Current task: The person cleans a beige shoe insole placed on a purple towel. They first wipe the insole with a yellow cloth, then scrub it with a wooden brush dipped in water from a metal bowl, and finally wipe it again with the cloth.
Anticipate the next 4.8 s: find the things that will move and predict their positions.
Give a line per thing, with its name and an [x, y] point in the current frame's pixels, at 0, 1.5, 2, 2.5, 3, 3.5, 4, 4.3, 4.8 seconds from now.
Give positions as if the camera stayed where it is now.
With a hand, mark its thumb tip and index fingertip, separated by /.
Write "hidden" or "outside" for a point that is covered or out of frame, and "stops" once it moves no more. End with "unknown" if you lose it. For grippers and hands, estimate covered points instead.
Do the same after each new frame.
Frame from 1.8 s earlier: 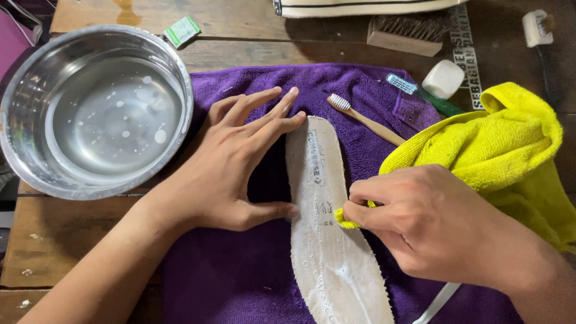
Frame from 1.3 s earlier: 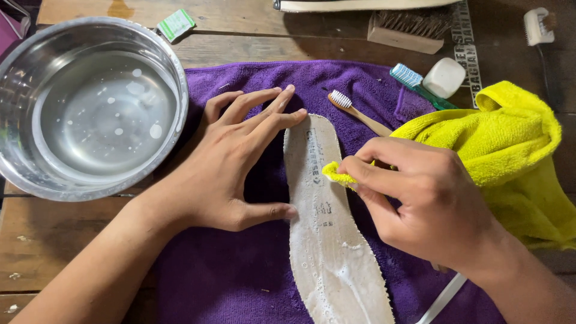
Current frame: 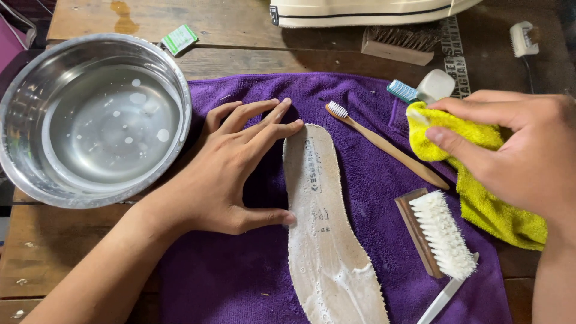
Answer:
beige Converse insole: [324, 227] [324, 227] [324, 227] [324, 227] [324, 227] [324, 227] [327, 225] [329, 225] [328, 211]
yellow cloth: [472, 167] [488, 181] [488, 181] [488, 181] [476, 148] [482, 157] [477, 166] [480, 168] [479, 162]
wooden brush with white bristles: [436, 234] hidden [411, 111] [358, 80] stops
left hand: [297, 226]/[305, 128] [298, 225]/[305, 125] [296, 228]/[303, 127] [296, 227]/[303, 127] [298, 225]/[304, 126] [300, 225]/[306, 126] [307, 200]/[303, 106] [306, 154]/[311, 125] [303, 139]/[307, 103]

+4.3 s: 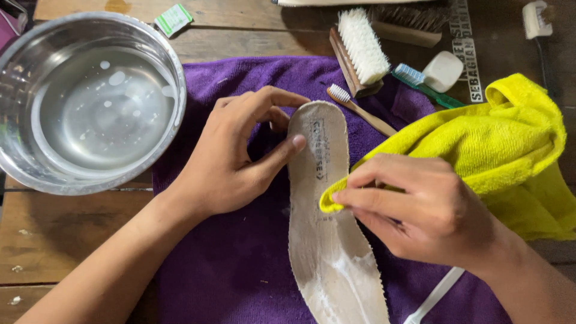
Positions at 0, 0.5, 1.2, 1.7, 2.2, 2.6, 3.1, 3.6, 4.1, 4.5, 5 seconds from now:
beige Converse insole: [326, 214] [324, 199] [321, 205] [320, 203] [320, 205] [318, 208] stops
yellow cloth: [486, 153] [485, 146] [472, 152] [478, 156] [464, 152] [459, 160] [461, 164] [453, 158] [439, 166] [457, 167] [449, 167]
left hand: [302, 141]/[307, 109] [298, 125]/[302, 86] [292, 124]/[295, 97] [292, 127]/[294, 97] [291, 128]/[292, 99] [291, 130]/[292, 99] [291, 130]/[293, 99] [292, 131]/[291, 101] stops
right hand: [343, 201]/[336, 198] [355, 171]/[340, 166] [338, 184]/[336, 197] [353, 240]/[372, 259] [364, 238]/[365, 237] [335, 193]/[321, 200] [363, 255]/[347, 274] [342, 169]/[324, 174] [321, 212]/[312, 222] [363, 308]/[374, 310] [359, 252]/[360, 276]

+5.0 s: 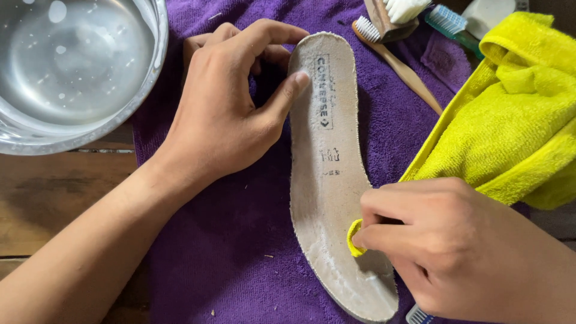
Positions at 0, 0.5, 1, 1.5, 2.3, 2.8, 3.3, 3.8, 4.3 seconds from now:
beige Converse insole: [330, 176] [331, 177] [329, 178] [330, 179] [327, 181] [329, 180] [330, 184] [330, 185] [334, 192]
yellow cloth: [506, 126] [497, 138] [476, 134] [474, 155] [468, 140] [464, 142] [470, 150] [478, 150] [481, 120]
left hand: [304, 80]/[308, 44] [300, 81]/[310, 41] [300, 80]/[308, 43] [299, 80]/[285, 73] [300, 83]/[307, 46] [301, 84]/[309, 47] [305, 87]/[311, 48] [303, 91]/[311, 49] [315, 95]/[319, 62]
right hand: [380, 226]/[381, 253] [364, 288]/[392, 290] [366, 262]/[353, 272] [357, 320]/[379, 320] [335, 217]/[320, 221] [311, 274]/[331, 275] [336, 312]/[358, 313] outside [327, 148]/[323, 156]

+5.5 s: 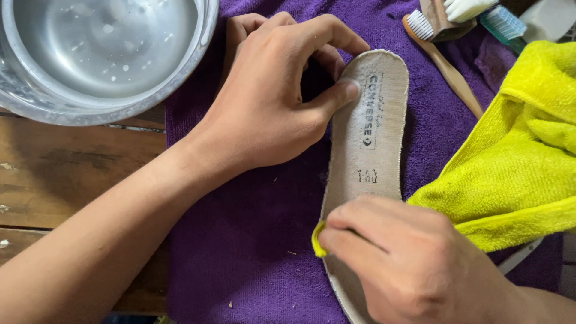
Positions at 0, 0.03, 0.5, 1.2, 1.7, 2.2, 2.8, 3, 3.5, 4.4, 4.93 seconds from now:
beige Converse insole: [363, 196] [363, 197] [361, 198] [363, 205] [369, 246] [370, 247] [364, 249] [363, 251] [361, 249] [363, 249] [366, 252]
yellow cloth: [513, 157] [515, 157] [502, 165] [525, 172] [476, 177] [547, 157] [559, 160] [540, 169] [529, 159] [512, 185] [503, 182]
left hand: [359, 93]/[369, 58] [359, 94]/[369, 57] [356, 93]/[365, 59] [360, 97]/[371, 65] [353, 131]/[361, 112] [338, 125]/[357, 124] [330, 132]/[369, 123] [332, 128]/[369, 128] [335, 128]/[367, 127] [340, 130]/[370, 127] [350, 130]/[364, 121]
right hand: [344, 234]/[328, 238] [341, 243]/[327, 245] [338, 304]/[365, 310] [452, 265]/[441, 260] [469, 96]/[488, 97] [394, 120]/[374, 134] [388, 168]/[359, 182] [366, 225]/[356, 244] [377, 179]/[351, 186] outside [434, 139]/[447, 109]

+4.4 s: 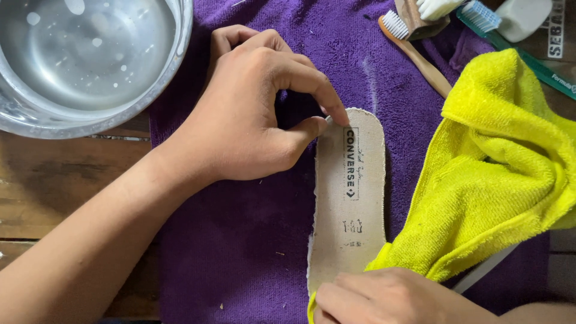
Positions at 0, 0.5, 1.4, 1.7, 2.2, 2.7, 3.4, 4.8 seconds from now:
beige Converse insole: [349, 243] [352, 246] [352, 251] [351, 251] [353, 250] [352, 248] [358, 248] [359, 249]
yellow cloth: [486, 171] [473, 168] [549, 138] [547, 138] [547, 132] [556, 133] [549, 145] [485, 153]
left hand: [319, 130]/[347, 125] [328, 130]/[340, 120] [320, 143]/[343, 121] [314, 142]/[335, 119] [317, 140]/[340, 119] [305, 161]/[367, 62] [318, 184]/[365, 10] [325, 163]/[352, 114]
right hand: outside [408, 133]/[417, 104] [358, 76]/[366, 82] [375, 91]/[368, 98] [436, 126]/[416, 120] [391, 100]/[382, 107] [348, 131]/[325, 143] [384, 122]/[394, 112]

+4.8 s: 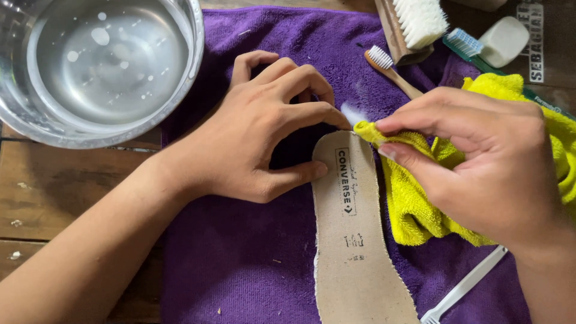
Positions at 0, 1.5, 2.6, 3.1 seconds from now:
beige Converse insole: [355, 257] [351, 260] [346, 271] [349, 273]
yellow cloth: [468, 167] [491, 147] [472, 167] [487, 187]
left hand: [323, 175]/[347, 130] [320, 175]/[367, 142] stops
right hand: [377, 138]/[385, 128] [392, 202]/[361, 203] [374, 276]/[368, 276] outside

